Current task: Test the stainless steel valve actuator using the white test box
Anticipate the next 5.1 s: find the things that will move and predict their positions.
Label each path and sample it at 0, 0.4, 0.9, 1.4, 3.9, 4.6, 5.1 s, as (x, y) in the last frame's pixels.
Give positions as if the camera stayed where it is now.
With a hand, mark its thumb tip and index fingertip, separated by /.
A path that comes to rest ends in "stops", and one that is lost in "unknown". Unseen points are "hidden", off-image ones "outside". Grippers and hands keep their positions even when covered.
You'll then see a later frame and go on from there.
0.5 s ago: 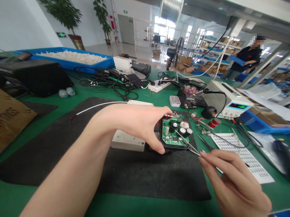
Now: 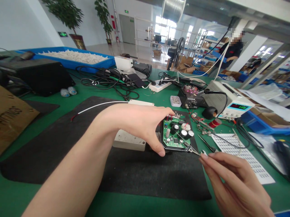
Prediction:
stainless steel valve actuator with circuit board and white cable: (176, 137) (176, 138) (176, 139) (176, 142) (177, 139) (174, 133) (169, 131)
metal tweezers: (197, 153) (197, 154) (197, 156) (198, 160) (195, 155) (199, 141) (204, 141)
left hand: (165, 157)/(176, 118) (164, 158)/(178, 119) (163, 162)/(178, 121) (162, 168)/(180, 122) (166, 162)/(174, 121) (171, 151)/(168, 118) (169, 146)/(163, 116)
right hand: (210, 166)/(205, 158) (209, 167)/(206, 159) (214, 171)/(204, 163) (212, 184)/(203, 167) (211, 172)/(204, 162) (207, 153)/(205, 147) (204, 145)/(205, 141)

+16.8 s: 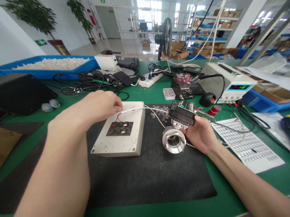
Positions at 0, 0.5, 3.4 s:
stainless steel valve actuator with circuit board and white cable: (179, 127) (176, 131) (165, 142)
right hand: (193, 116)/(183, 112) (191, 120)/(183, 111) (165, 166)/(180, 126)

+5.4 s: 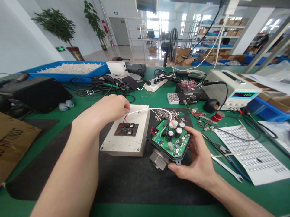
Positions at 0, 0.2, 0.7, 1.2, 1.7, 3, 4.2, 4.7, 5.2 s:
stainless steel valve actuator with circuit board and white cable: (169, 143) (169, 143) (169, 142) (169, 142) (169, 142) (180, 138) (182, 132) stops
right hand: (168, 165)/(182, 128) (167, 165)/(182, 128) (168, 165)/(182, 127) (167, 166)/(182, 128) (167, 165)/(183, 128) (191, 133)/(189, 121) (197, 121)/(190, 121) stops

